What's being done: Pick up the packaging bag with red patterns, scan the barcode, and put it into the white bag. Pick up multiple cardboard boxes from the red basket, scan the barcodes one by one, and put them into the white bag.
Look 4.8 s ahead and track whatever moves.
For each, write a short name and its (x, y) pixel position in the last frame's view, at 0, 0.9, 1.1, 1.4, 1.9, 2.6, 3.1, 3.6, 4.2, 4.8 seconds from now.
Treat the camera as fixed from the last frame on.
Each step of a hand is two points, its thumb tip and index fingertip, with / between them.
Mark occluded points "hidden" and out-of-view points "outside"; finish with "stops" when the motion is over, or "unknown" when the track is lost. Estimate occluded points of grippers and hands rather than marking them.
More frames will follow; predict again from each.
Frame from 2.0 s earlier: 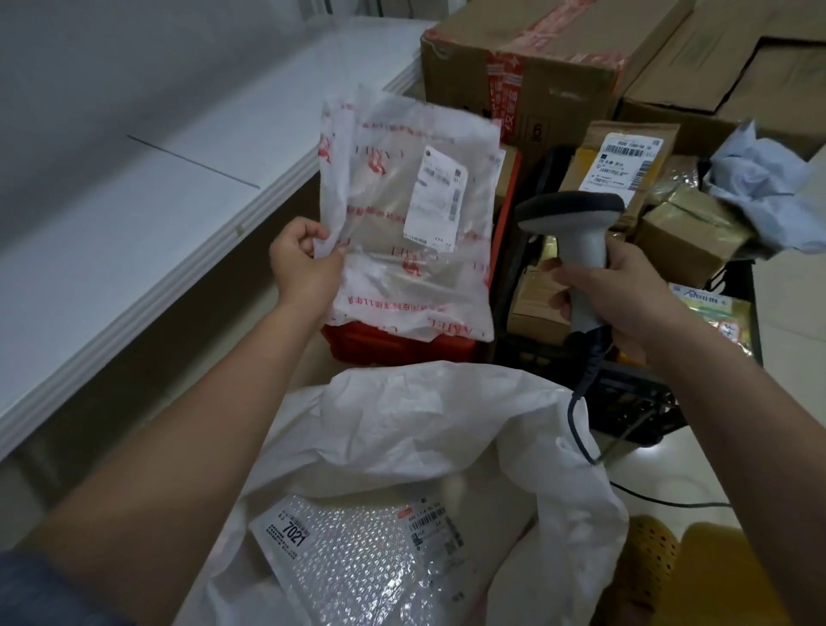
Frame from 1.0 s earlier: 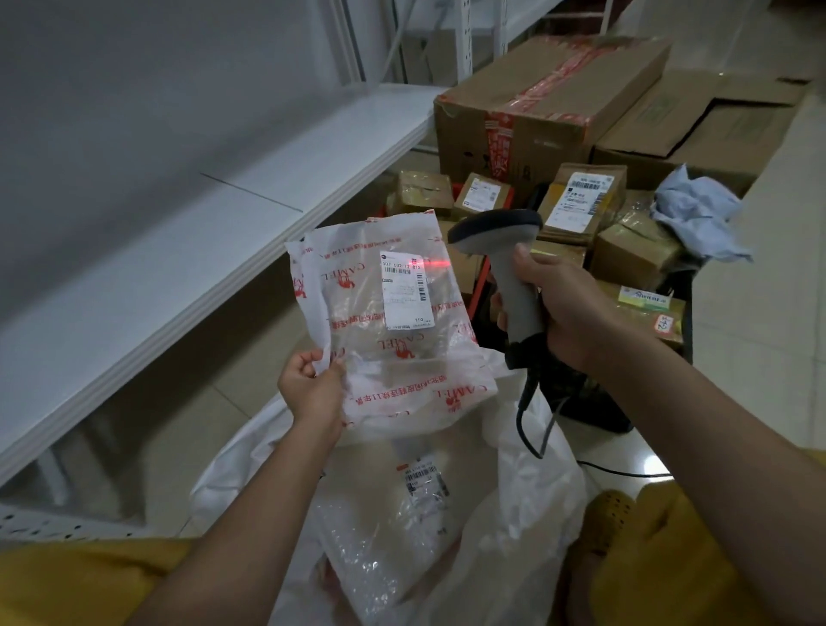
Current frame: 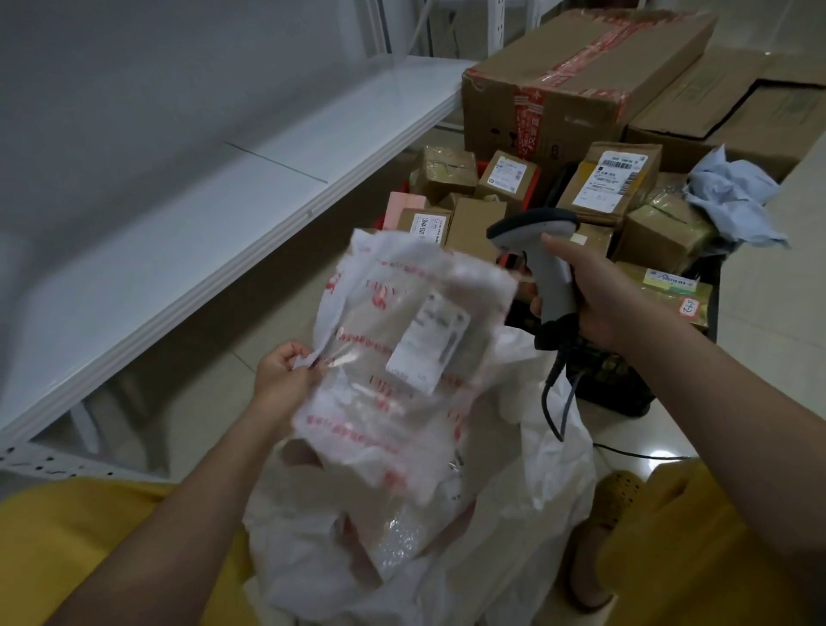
gray handheld barcode scanner: (545, 262) (592, 240) (636, 235) (662, 245) (676, 214) (667, 223) (597, 285) (575, 290) (583, 258) (588, 216)
packaging bag with red patterns: (403, 355) (410, 461) stops
brown box with large red-cornered label: (550, 284) (550, 284) (550, 284) (550, 284) (557, 278) (481, 266) (479, 308) (482, 315) (473, 277) (424, 273)
left hand: (325, 365)/(315, 363) (403, 375)/(384, 350) (483, 299)/(473, 286) (550, 298)/(525, 244) (535, 292)/(551, 234) (475, 311)/(445, 236) (473, 355)/(443, 280) (439, 280)/(445, 303) (452, 305)/(434, 290) (428, 309)/(383, 287)
right hand: (535, 237)/(525, 260) (576, 217)/(571, 235) (615, 218)/(614, 236) (643, 233)/(640, 249) (657, 203)/(654, 216) (643, 213)/(639, 220) (566, 278)/(576, 287) (538, 281)/(552, 293) (557, 249)/(560, 254) (591, 197)/(563, 221)

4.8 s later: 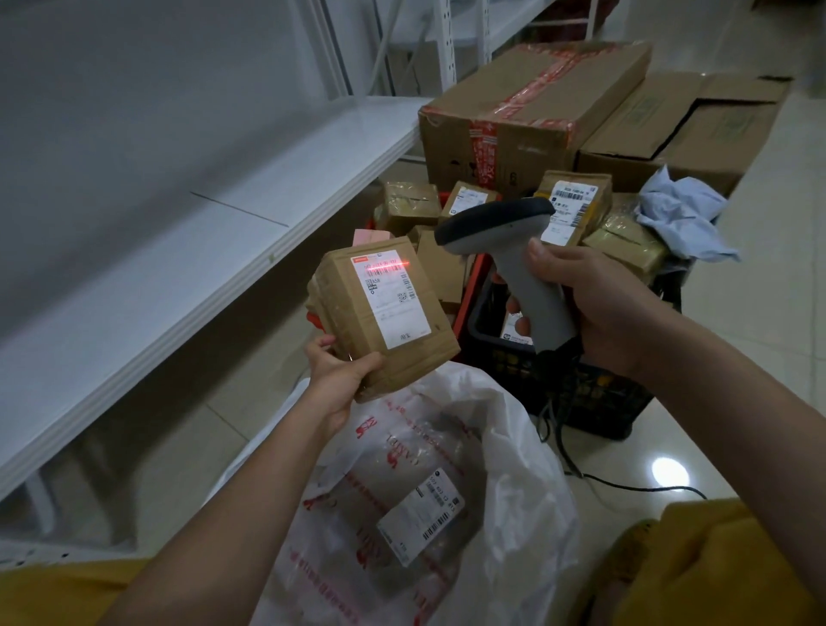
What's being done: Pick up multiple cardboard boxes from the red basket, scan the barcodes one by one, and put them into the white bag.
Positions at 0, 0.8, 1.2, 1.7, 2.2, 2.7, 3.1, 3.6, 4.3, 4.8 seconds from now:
gray handheld barcode scanner: (519, 261) (522, 300) (526, 312) (477, 258) (477, 261) (469, 235) (494, 254) (518, 267) (518, 308) (509, 320)
brown box with large red-cornered label: (383, 314) (368, 497) (426, 453) (439, 473) stops
flat brown box with two red stickers: (381, 283) (381, 283) (381, 283) (385, 281) (382, 278) (377, 264) (378, 299) (378, 315) (327, 412) (367, 459)
left hand: (383, 355)/(337, 335) (340, 479)/(356, 437) (397, 417)/(388, 408) (390, 309)/(360, 309) (387, 308)/(351, 303) (351, 262)/(346, 269) (331, 270)/(325, 281) (336, 285)/(324, 295) (303, 386)/(292, 375) (361, 500)/(354, 453)
right hand: (518, 242)/(496, 266) (509, 279)/(504, 300) (510, 293)/(506, 309) (466, 242)/(466, 262) (466, 247)/(463, 265) (458, 217)/(458, 241) (487, 235)/(480, 259) (522, 251)/(506, 274) (516, 294)/(513, 321) (499, 305)/(498, 327)

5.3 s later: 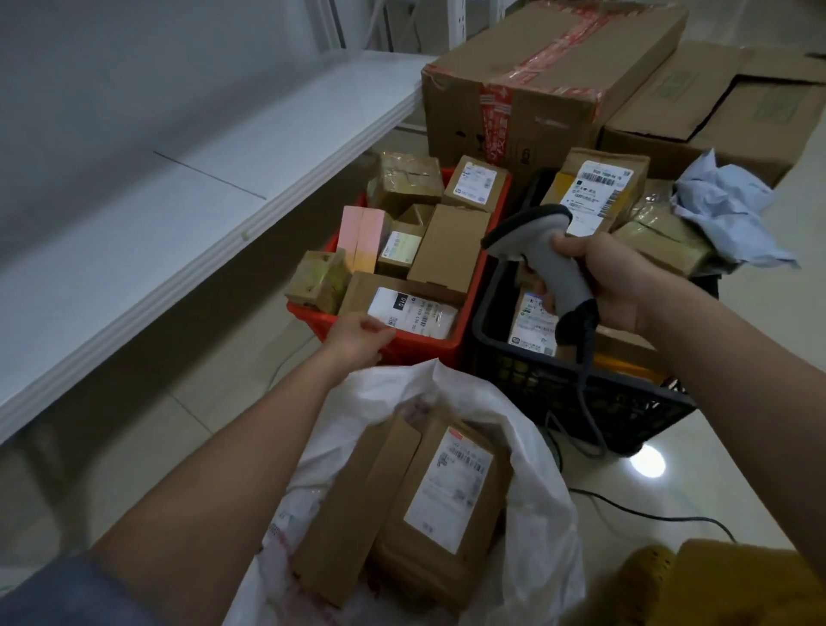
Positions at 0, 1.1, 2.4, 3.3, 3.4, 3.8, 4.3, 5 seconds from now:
gray handheld barcode scanner: (546, 258) (542, 256) (543, 263) (540, 274) (540, 277) (523, 302) (522, 313) (510, 250)
flat brown box with pink sticker: (448, 250) (438, 247) (407, 285) (351, 346) (350, 347) (289, 395) (324, 497) (322, 528)
left hand: (391, 330)/(385, 332) (418, 296)/(400, 266) (364, 322)/(353, 302) (311, 335)/(308, 344) (309, 338)/(305, 345) (245, 419)/(244, 394) (347, 451)/(344, 439) (400, 300)/(403, 272)
right hand: (545, 237)/(531, 260) (514, 246)/(518, 260) (518, 256)/(526, 272) (543, 256)/(519, 282) (545, 259)/(518, 283) (520, 278)/(516, 314) (518, 289)/(516, 322) (512, 233)/(499, 251)

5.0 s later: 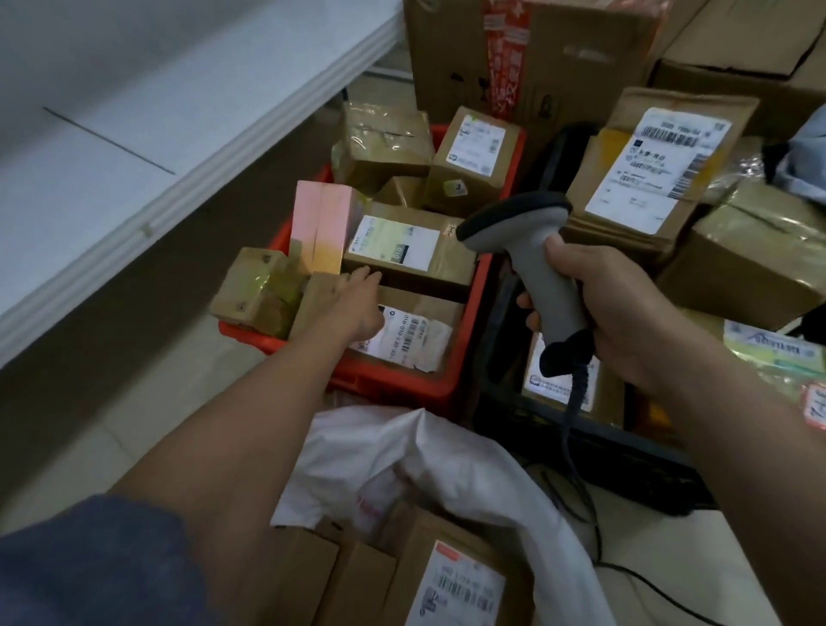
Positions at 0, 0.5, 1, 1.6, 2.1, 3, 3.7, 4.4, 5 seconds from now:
gray handheld barcode scanner: (536, 262) (551, 257) (544, 262) (481, 277) (416, 305) (416, 298) (642, 408) (674, 481) (747, 429)
yellow-taped box with 010 label: (257, 290) (257, 290) (257, 290) (198, 355) (227, 346) (246, 305) (306, 366) outside (252, 505)
left hand: (373, 316)/(378, 275) (371, 325)/(381, 292) (383, 357)/(380, 338) (293, 315)/(231, 249) (226, 363)/(163, 338) (262, 323)/(222, 309) (304, 482)/(240, 451) (295, 559)/(319, 507) (226, 542)/(231, 529)
right hand: (540, 233)/(518, 262) (555, 230)/(529, 254) (547, 233)/(522, 256) (483, 245)/(459, 278) (413, 281)/(399, 308) (411, 275)/(406, 302) (543, 393)/(567, 352) outside/(604, 405) (742, 383)/(670, 431)

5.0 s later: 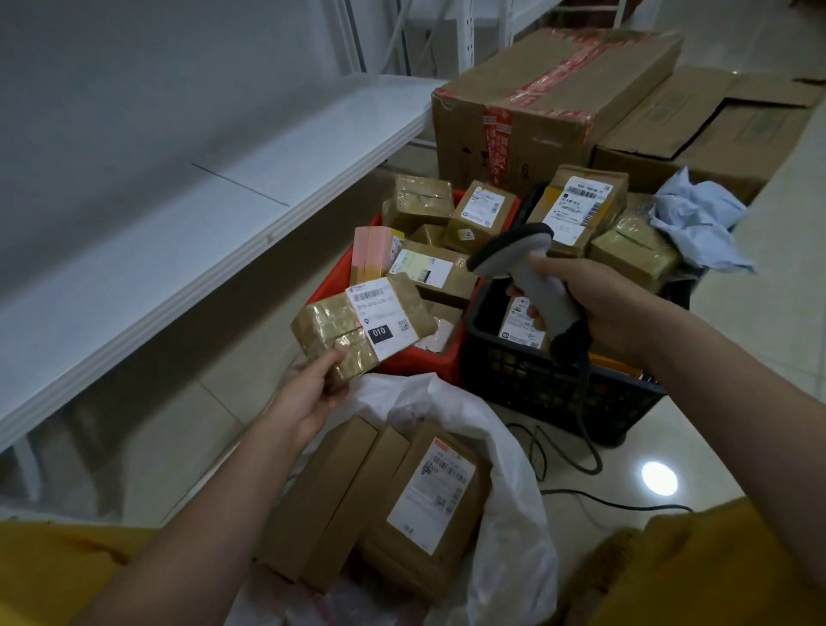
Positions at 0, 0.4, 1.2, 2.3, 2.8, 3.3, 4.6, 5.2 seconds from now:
gray handheld barcode scanner: (533, 278) (513, 267) (540, 330) (535, 347) (544, 352) (535, 369) (522, 309) (489, 337)
large white sack: (381, 510) (381, 510) (381, 510) (409, 522) (413, 522) (407, 530) (414, 510) (412, 515)
yellow-taped box with 010 label: (364, 327) (362, 331) (379, 358) (406, 402) (455, 421) stops
left hand: (347, 351)/(348, 350) (349, 355)/(347, 352) (329, 370)/(331, 378) (356, 399)/(343, 388) (300, 421)/(307, 415) (250, 463)/(246, 461) (257, 381)/(256, 390) (279, 465)/(233, 440)
right hand: (525, 259)/(516, 285) (513, 257)/(494, 257) (510, 347)/(511, 346) (501, 368)/(528, 334) (512, 375)/(535, 353) (511, 391)/(533, 367) (510, 335)/(530, 304) (477, 367)/(492, 331)

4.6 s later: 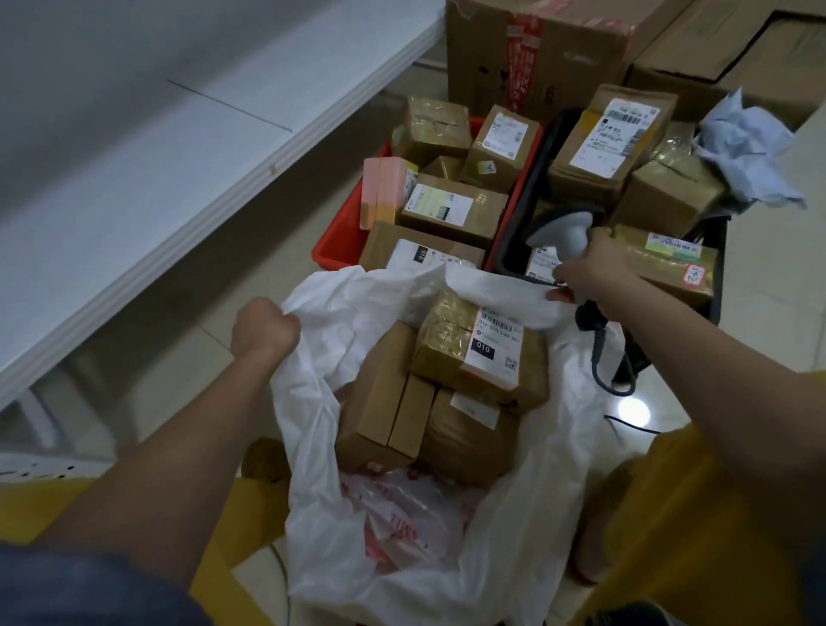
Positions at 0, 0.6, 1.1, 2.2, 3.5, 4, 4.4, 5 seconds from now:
gray handheld barcode scanner: (568, 245) (531, 276) (560, 201) (574, 260) (749, 186) (672, 182) (622, 149) (651, 129)
large white sack: (432, 445) (433, 454) (418, 407) (400, 416) (381, 388) stops
taped box with green-white label and red sticker: (663, 263) (663, 263) (663, 263) (663, 263) (656, 249) (521, 201) (459, 203) (462, 200)
left hand: (285, 324)/(284, 333) (316, 407)/(262, 384) (264, 333)/(271, 323) (291, 286)/(283, 250) (623, 248)/(614, 249) (494, 234)/(465, 217) (438, 232)/(426, 229) (444, 225)/(424, 225)
right hand: (555, 273)/(574, 240) (519, 307)/(532, 269) (537, 239)/(556, 197) (557, 287)/(577, 260) (717, 211)/(738, 185) (669, 154)/(651, 184) (634, 121)/(602, 153) (664, 100)/(627, 132)

